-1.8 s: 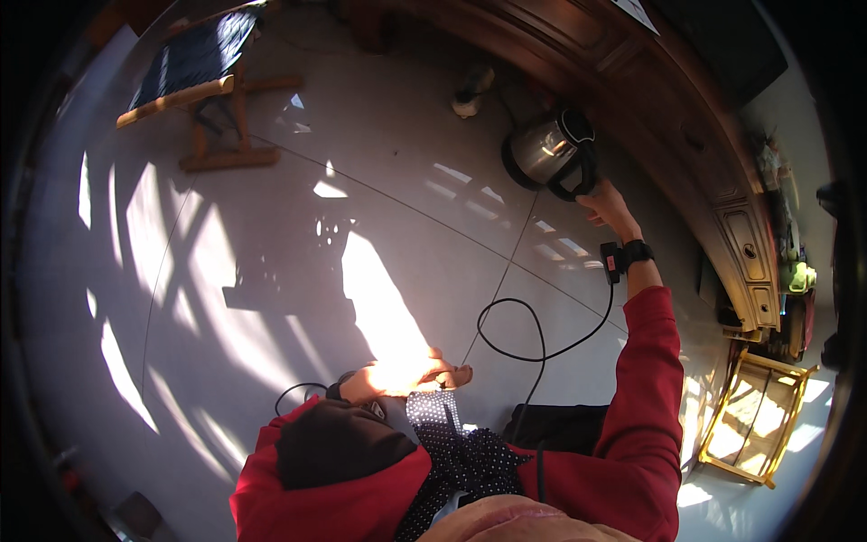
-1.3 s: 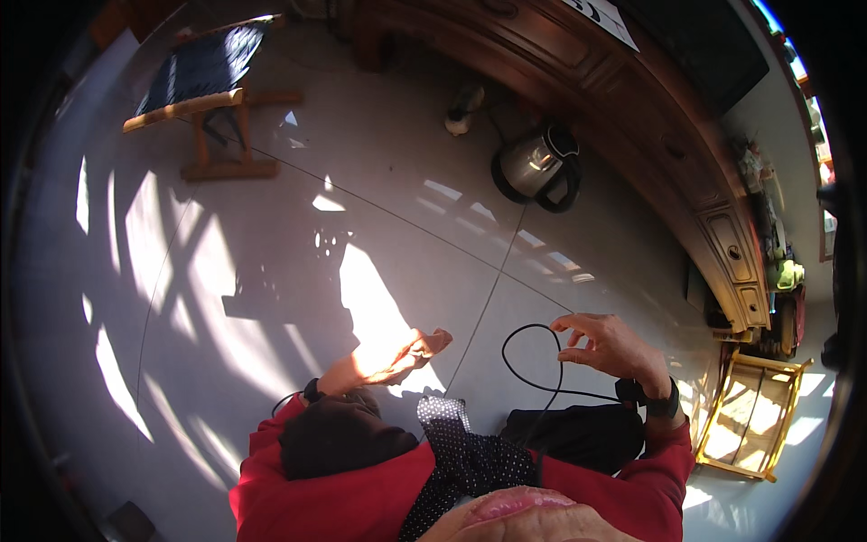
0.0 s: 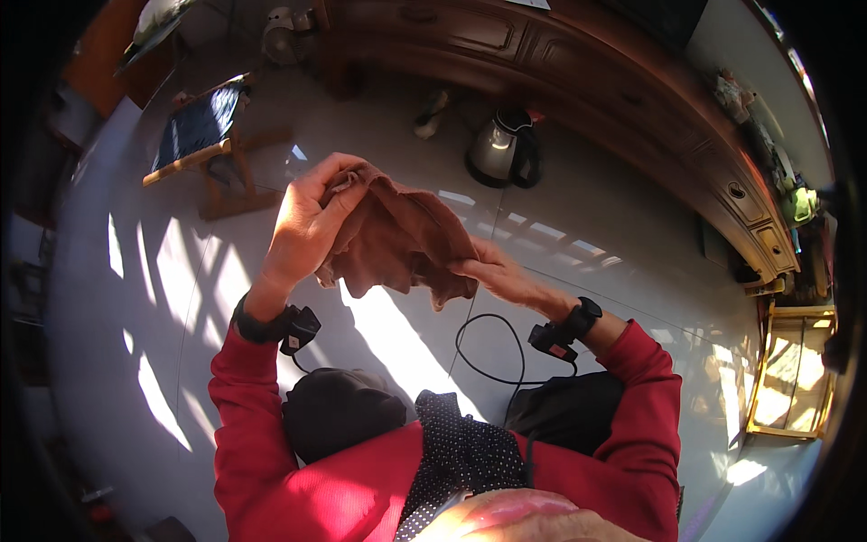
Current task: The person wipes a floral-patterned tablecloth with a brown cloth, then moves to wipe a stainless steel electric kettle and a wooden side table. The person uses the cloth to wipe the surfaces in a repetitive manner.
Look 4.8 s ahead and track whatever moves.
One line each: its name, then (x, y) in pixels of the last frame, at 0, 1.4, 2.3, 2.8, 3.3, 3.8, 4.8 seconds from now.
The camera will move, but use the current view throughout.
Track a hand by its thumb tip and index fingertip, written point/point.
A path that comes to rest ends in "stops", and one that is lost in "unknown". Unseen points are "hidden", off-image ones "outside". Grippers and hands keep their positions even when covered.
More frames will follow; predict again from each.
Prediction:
brown cloth: (400, 241) (346, 395) hidden hidden hidden hidden hidden
left hand: (367, 191)/(384, 179) (288, 423)/(303, 415) unknown
right hand: (446, 271)/(427, 242) (415, 377)/(360, 357) unknown

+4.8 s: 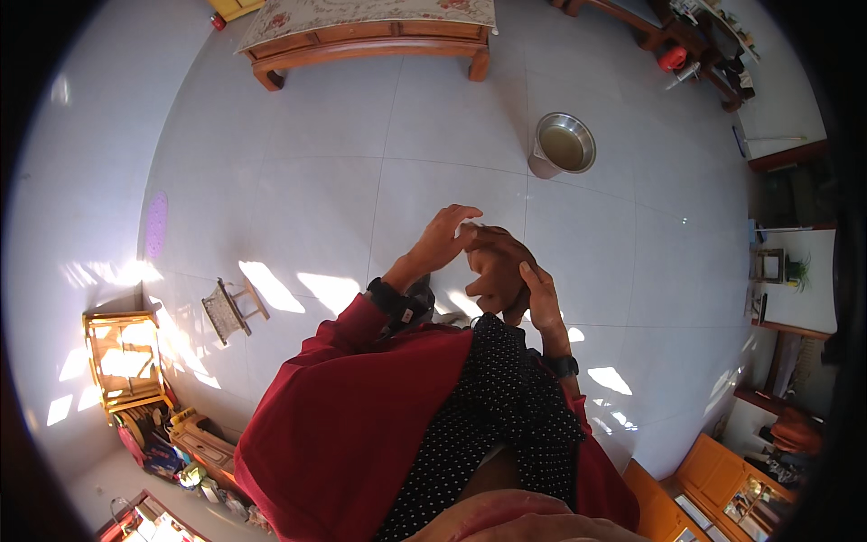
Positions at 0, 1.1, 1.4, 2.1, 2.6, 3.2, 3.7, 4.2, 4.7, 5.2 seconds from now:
brown cloth: (499, 268) (499, 245) (486, 248) (470, 239) (460, 209) (494, 134) (500, 65) (522, 14) outside outside
left hand: (472, 230)/(479, 215) (472, 236)/(466, 211) (455, 245)/(455, 212) (439, 230)/(442, 217) (428, 194)/(429, 183) (470, 113)/(472, 109) (480, 46)/(482, 44) (508, 1)/(510, 1) outside outside
right hand: (524, 262)/(508, 265) (539, 244)/(523, 238) (512, 262)/(513, 251) (493, 252)/(501, 240) (487, 215)/(496, 210) (518, 142)/(526, 140) (511, 73)/(506, 75) (533, 21)/(529, 25) outside/(571, 3) outside

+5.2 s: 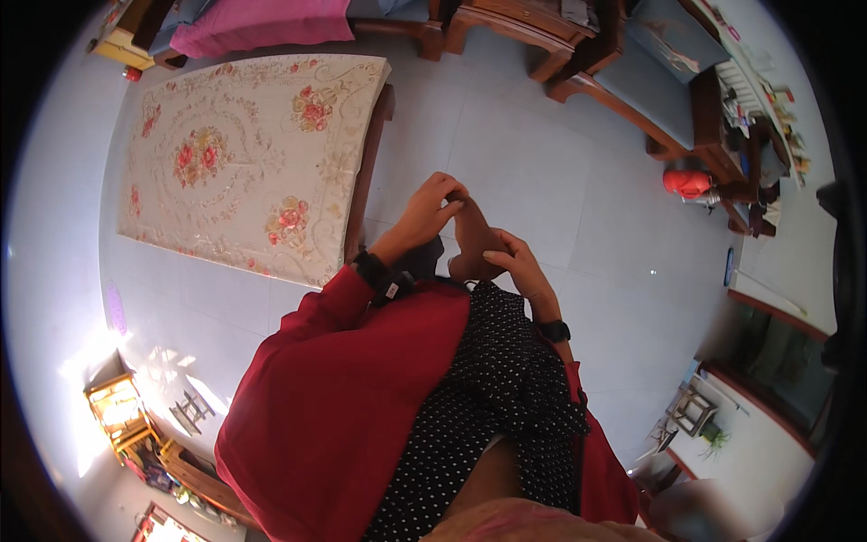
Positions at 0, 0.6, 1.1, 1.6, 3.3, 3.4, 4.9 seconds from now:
brown cloth: (473, 240) (493, 160) (487, 129) (524, 73) (534, 6) (536, 6) (570, 60)
left hand: (457, 202)/(462, 191) (463, 141)/(465, 129) (467, 136)/(462, 132) (524, 74)/(520, 72) (536, 5)/(514, 5) (538, 6)/(516, 6) (574, 57)/(570, 50)
right hand: (487, 253)/(478, 233) (494, 136)/(486, 148) (486, 143)/(473, 134) (598, 46)/(597, 43) (612, 31)/(615, 23) (611, 30)/(615, 23) (590, 8)/outside

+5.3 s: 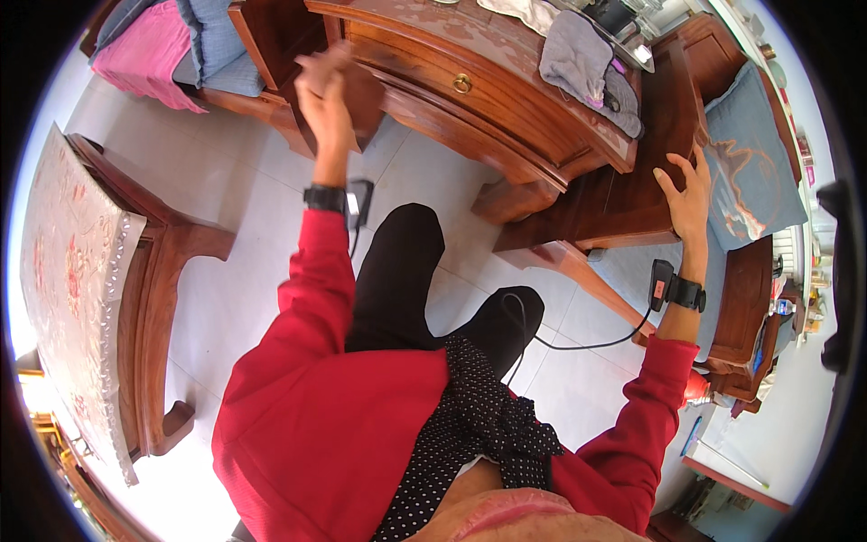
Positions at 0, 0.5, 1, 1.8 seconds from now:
brown cloth: (345, 88) (339, 54) (377, 96) (323, 63)
left hand: (334, 80)/(332, 62) (358, 74)/(339, 54) (363, 88)/(363, 75) (348, 87)/(329, 63)

